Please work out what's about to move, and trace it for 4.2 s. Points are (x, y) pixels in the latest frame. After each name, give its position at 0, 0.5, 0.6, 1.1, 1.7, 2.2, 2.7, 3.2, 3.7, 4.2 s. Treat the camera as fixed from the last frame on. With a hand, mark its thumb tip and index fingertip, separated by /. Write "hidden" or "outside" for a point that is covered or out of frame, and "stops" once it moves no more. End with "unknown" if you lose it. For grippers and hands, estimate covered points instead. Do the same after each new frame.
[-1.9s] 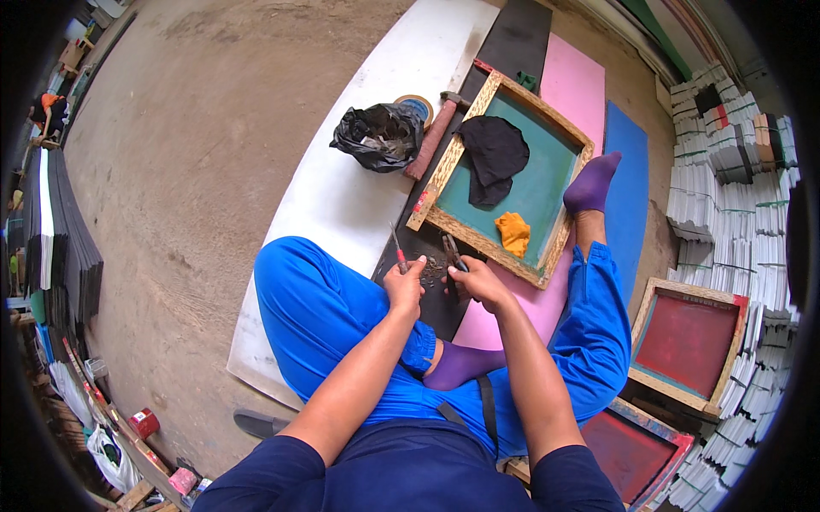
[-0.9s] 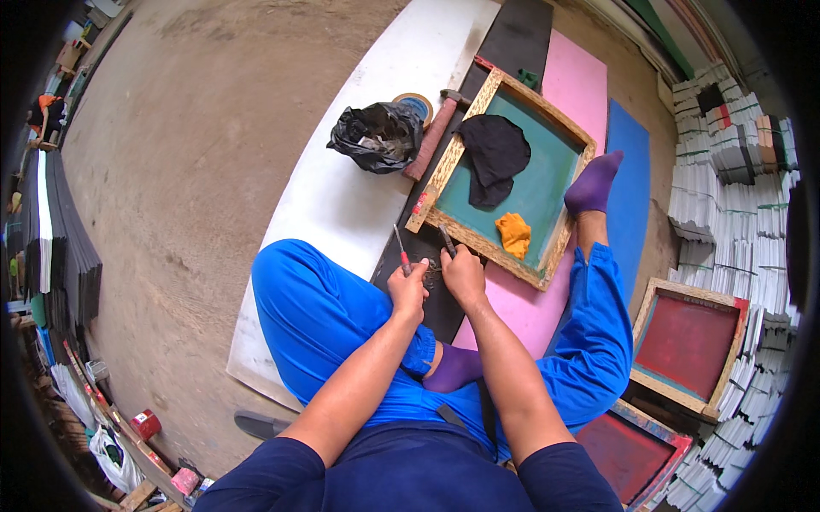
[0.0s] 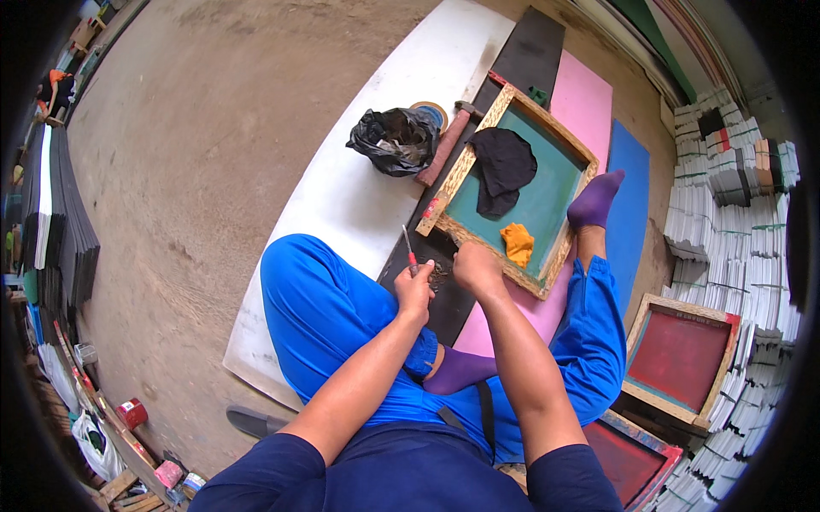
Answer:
dark metal pliers: (459, 246) (458, 248) (458, 247) (456, 254) (455, 274) (461, 246) stops
right hand: (457, 257)/(466, 261) (459, 258)/(463, 263) (458, 256)/(465, 261) (451, 262)/(460, 266) (448, 285)/(455, 284) (459, 259)/(468, 260) stops

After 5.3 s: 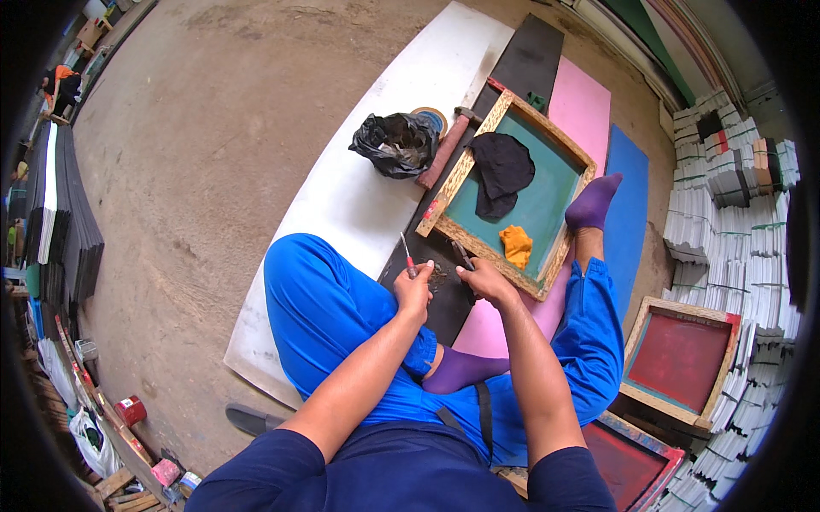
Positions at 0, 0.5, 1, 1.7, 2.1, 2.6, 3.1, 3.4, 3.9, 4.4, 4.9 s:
dark metal pliers: (464, 260) (468, 251) (468, 258) (466, 253) (459, 253) (446, 276) (460, 275) (465, 266) (473, 265) (458, 259) (446, 290)
right hand: (457, 269)/(465, 276) (458, 252)/(464, 256) (460, 265)/(465, 272) (458, 259)/(460, 268) (457, 260)/(464, 264) (443, 286)/(454, 282) (454, 276)/(448, 282) (462, 255)/(452, 266) (463, 254)/(460, 268) (454, 263)/(462, 270) (445, 304)/(446, 306)

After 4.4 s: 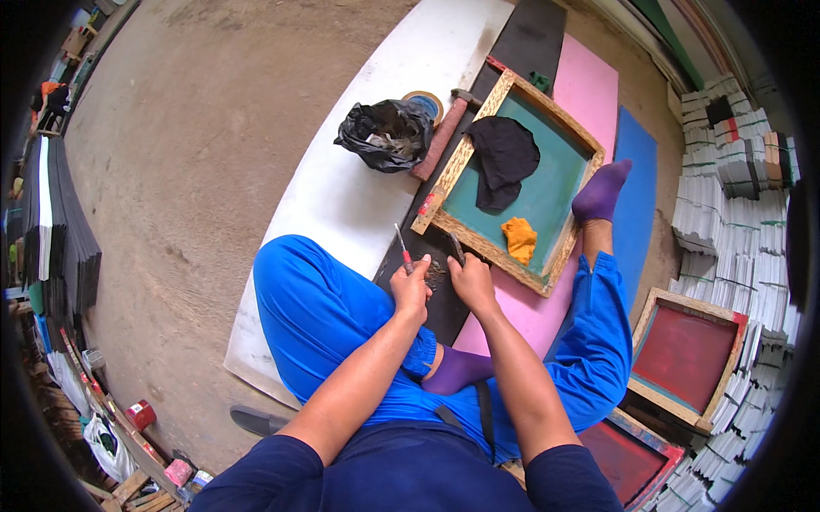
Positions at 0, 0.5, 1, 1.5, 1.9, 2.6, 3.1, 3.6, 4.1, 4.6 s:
dark metal pliers: (459, 252) (445, 286) (470, 252) (464, 241) (459, 243) (440, 282) (455, 272) (469, 244) (462, 242) (459, 238)
right hand: (454, 256)/(463, 263) (444, 301)/(446, 302) (461, 256)/(468, 264) (457, 251)/(461, 265) (454, 250)/(463, 259) (435, 294)/(432, 298) (449, 285)/(449, 285) (462, 245)/(466, 255) (456, 250)/(461, 267) (453, 245)/(456, 258)

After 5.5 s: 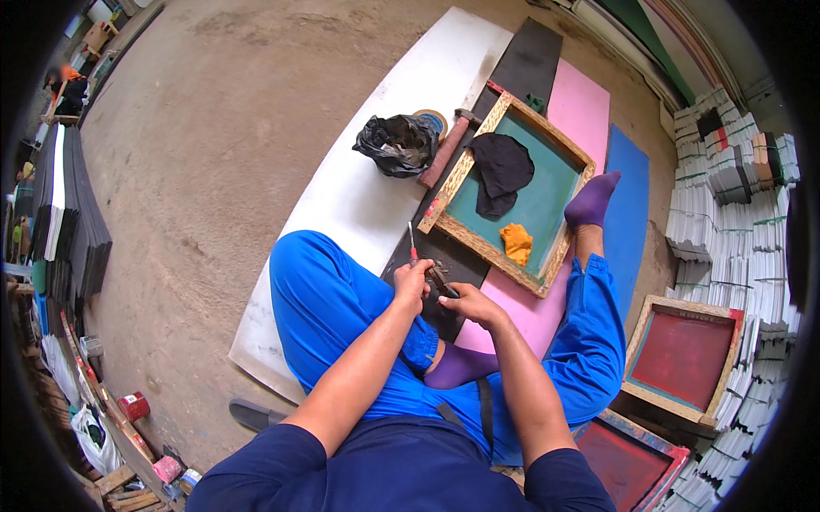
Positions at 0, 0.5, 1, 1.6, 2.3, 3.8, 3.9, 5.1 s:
dark metal pliers: (442, 283) (464, 250) (462, 244) (458, 256) (455, 278) (459, 252) (459, 252) (453, 246)
right hand: (440, 299)/(440, 298) (456, 255)/(458, 262) (456, 251)/(463, 267) (448, 262)/(454, 267) (448, 287)/(448, 292) (452, 262)/(456, 262) (451, 264)/(455, 263) (449, 252)/(459, 257)

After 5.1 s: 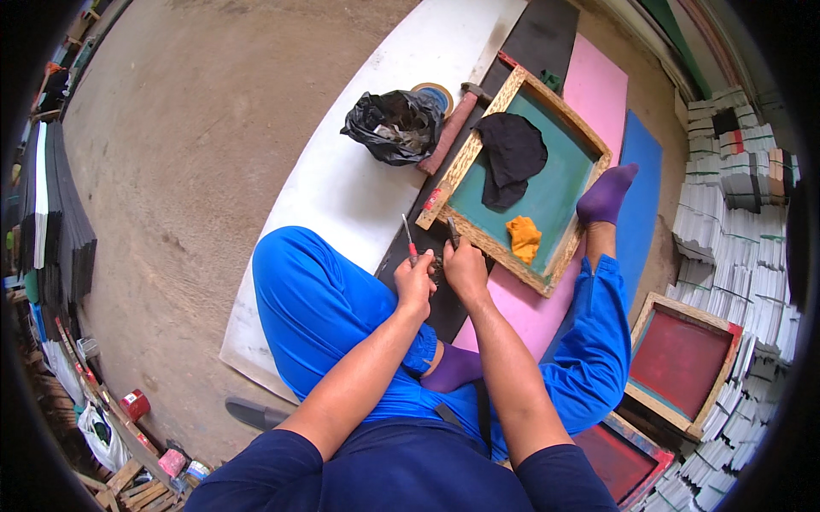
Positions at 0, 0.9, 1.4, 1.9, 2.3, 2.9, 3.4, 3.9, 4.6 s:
dark metal pliers: (454, 237) (443, 282) (444, 281) (453, 267) (462, 239) (453, 232) (450, 234) (452, 265) (462, 260)
right hand: (449, 243)/(460, 248) (439, 293)/(431, 286) (434, 294)/(437, 300) (445, 280)/(443, 277) (464, 253)/(468, 248) (452, 247)/(459, 245) (448, 245)/(456, 246) (449, 280)/(456, 275) (452, 271)/(456, 272)

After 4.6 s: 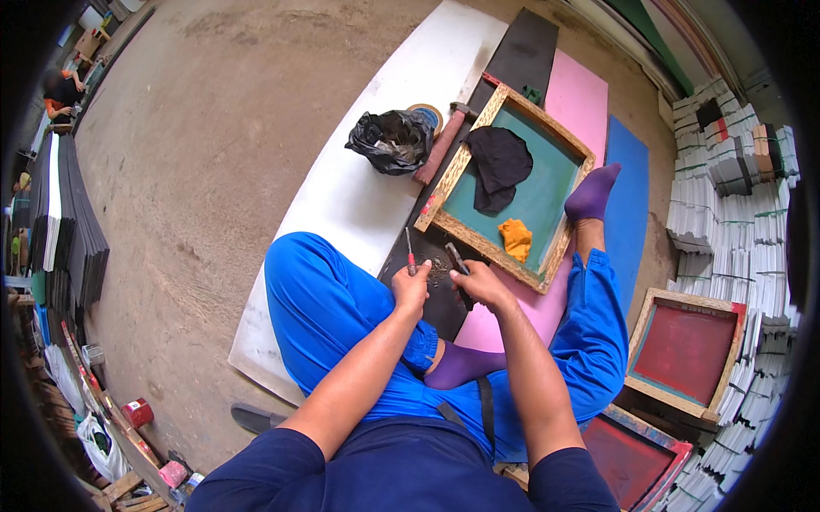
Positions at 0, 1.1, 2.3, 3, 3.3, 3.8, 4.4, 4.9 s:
dark metal pliers: (459, 264) (455, 242) (449, 281) (448, 283) (452, 273) (456, 238) stops
right hand: (450, 274)/(454, 276) (451, 250)/(462, 257) (447, 294)/(449, 296) (446, 296)/(449, 300) (449, 282)/(454, 288) (454, 247)/(466, 249) (453, 247)/(464, 249) (450, 250)/(461, 257)

